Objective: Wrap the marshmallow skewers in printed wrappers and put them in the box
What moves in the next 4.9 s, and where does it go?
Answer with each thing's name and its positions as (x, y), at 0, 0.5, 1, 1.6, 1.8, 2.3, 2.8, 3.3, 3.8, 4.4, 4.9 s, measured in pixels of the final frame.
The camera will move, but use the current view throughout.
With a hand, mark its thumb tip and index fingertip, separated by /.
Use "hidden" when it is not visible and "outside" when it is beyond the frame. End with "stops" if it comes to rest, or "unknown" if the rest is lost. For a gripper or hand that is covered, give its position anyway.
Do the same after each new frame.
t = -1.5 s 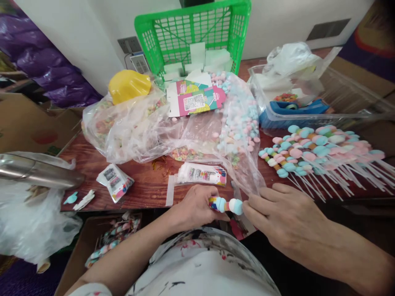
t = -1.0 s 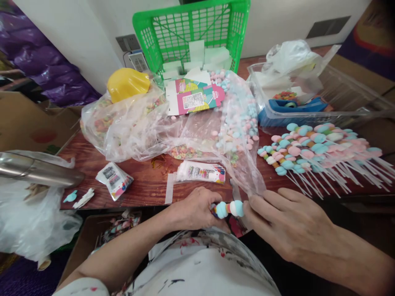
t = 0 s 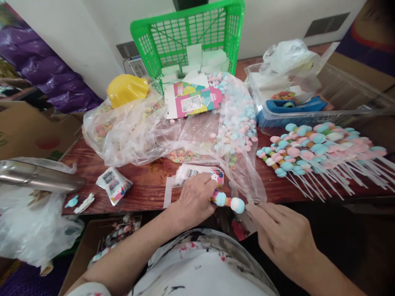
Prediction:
blue and white marshmallow skewer: (228, 201) (216, 203) (212, 202) (211, 200) (213, 202) (211, 198) (195, 200) (199, 191) (199, 195) (192, 212) (181, 218)
clear printed wrapper: (213, 198) (212, 203) (209, 202) (210, 200) (214, 202) (213, 199) (195, 201) (199, 191) (199, 195) (191, 214) (178, 221)
left hand: (210, 195)/(215, 194) (212, 200)/(214, 197) (216, 222)/(212, 212) (219, 212)/(214, 205) (222, 211)/(217, 208) (220, 215)/(225, 191) (203, 185)/(207, 184) (199, 188)/(206, 188) (201, 188)/(209, 196) (200, 192)/(203, 203) (196, 205)/(197, 213)
right hand: (259, 215)/(245, 211) (233, 207)/(224, 208) (234, 203)/(228, 206) (242, 202)/(228, 198) (237, 209)/(224, 200) (230, 187)/(227, 194) (213, 183)/(212, 173) (206, 188)/(201, 186) (205, 188)/(199, 182) (203, 186)/(201, 191) (207, 201)/(193, 199)

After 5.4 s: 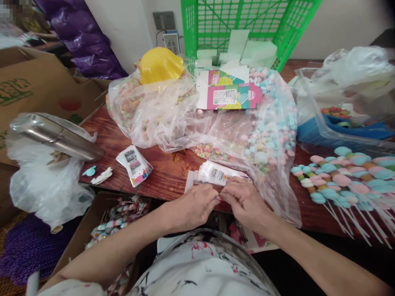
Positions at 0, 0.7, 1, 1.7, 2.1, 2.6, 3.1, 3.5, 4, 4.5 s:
blue and white marshmallow skewer: (216, 200) (178, 201) (159, 191) (176, 193) (213, 204) (227, 203) (219, 201) (225, 213) (224, 235) (225, 238)
clear printed wrapper: (216, 200) (178, 201) (158, 192) (174, 198) (210, 207) (225, 207) (217, 205) (221, 215) (219, 234) (222, 236)
gold twist tie: hidden hidden hidden (188, 169) (230, 185) (234, 180) (231, 184) (239, 196) (252, 231) (250, 261)
left hand: (219, 202)/(217, 208) (186, 201)/(189, 207) (165, 186)/(168, 194) (185, 175)/(188, 177) (230, 190)/(227, 192) (241, 188)/(241, 191) (233, 188)/(232, 192) (245, 207)/(242, 209) (254, 252)/(248, 245) (254, 253)/(248, 255)
right hand: (225, 192)/(226, 204) (195, 193)/(194, 200) (192, 164)/(195, 166) (196, 170)/(195, 175) (234, 190)/(237, 195) (249, 193)/(238, 184) (239, 197)/(237, 189) (240, 207)/(243, 211) (271, 263)/(246, 251) (257, 258)/(252, 258)

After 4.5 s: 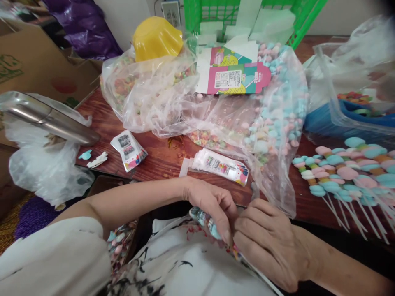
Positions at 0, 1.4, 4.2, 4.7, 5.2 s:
right hand: (241, 247)/(237, 246) (251, 218)/(246, 225) (350, 137)/(364, 146) (357, 151)/(353, 155) unknown

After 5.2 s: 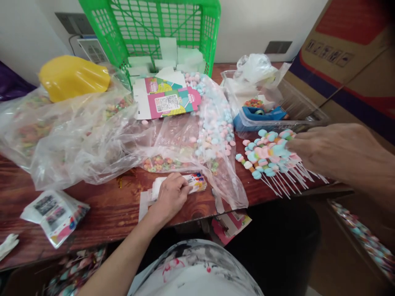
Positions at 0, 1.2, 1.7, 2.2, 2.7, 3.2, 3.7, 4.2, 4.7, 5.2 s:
pink and blue marshmallow skewer: hidden hidden (213, 179) (202, 190) (192, 186) (196, 199) (198, 204) (197, 207) (194, 210) (194, 228)
clear printed wrapper: (180, 185) (184, 187) (183, 188) (182, 187) (186, 186) (196, 199) (197, 204) (196, 207) (193, 210) (193, 228)
left hand: (189, 185)/(187, 191) (185, 188)/(182, 190) (184, 189)/(181, 190) (184, 190)/(184, 193) (187, 190)/(186, 183) (211, 213)/(207, 196) (213, 226)/(206, 205) (211, 225)/(204, 202) (207, 229)/(203, 205) (202, 276)/(195, 241)

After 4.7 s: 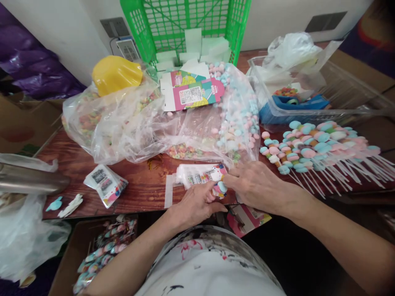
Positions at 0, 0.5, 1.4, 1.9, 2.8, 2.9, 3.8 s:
pink and blue marshmallow skewer: (215, 192) (217, 207) (220, 208) (220, 206) (202, 186) (198, 191) (192, 205)
clear printed wrapper: (213, 194) (214, 208) (217, 209) (221, 205) (202, 186) (197, 193) (190, 209)
left hand: (227, 211)/(224, 190) (224, 246)/(217, 219) (230, 237)/(223, 218) (236, 229)/(228, 213) (201, 172)/(208, 173) unknown
right hand: (237, 183)/(232, 186) (241, 187)/(246, 199) (245, 192)/(246, 202) (241, 202)/(239, 208) (212, 178)/(212, 168) (205, 181)/(202, 183) (203, 182)/(210, 185)

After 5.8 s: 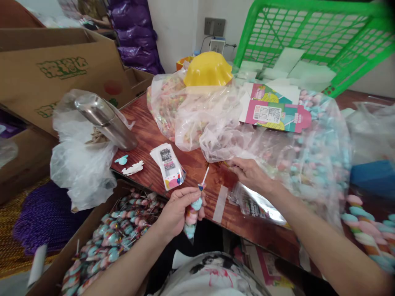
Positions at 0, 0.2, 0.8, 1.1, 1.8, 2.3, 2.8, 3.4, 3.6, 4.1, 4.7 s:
pink and blue marshmallow skewer: (193, 212) (211, 202) (256, 221) (286, 245) (281, 268) (290, 295) outside (305, 204) (373, 224) outside (309, 240)
clear printed wrapper: (192, 216) (209, 205) (254, 223) (283, 249) (278, 269) (286, 292) (292, 295) (301, 202) (363, 224) outside (308, 242)
gold twist tie: (228, 168) (227, 179) (287, 216) (294, 220) (309, 256) outside outside outside outside outside (314, 228)
left hand: (203, 193)/(204, 200) (223, 188)/(223, 188) (278, 212)/(270, 214) (306, 231)/(301, 235) (320, 277)/(302, 276) outside outside (357, 261)/(337, 260) (386, 275)/(380, 247) (389, 241)/(387, 228) (329, 259)/(317, 244)
right hand: (232, 168)/(230, 172) (233, 179)/(231, 185) (302, 228)/(295, 231) (313, 236)/(300, 223) (324, 278)/(315, 282) outside outside (341, 221)/(331, 230) outside outside (329, 241)/(317, 245)

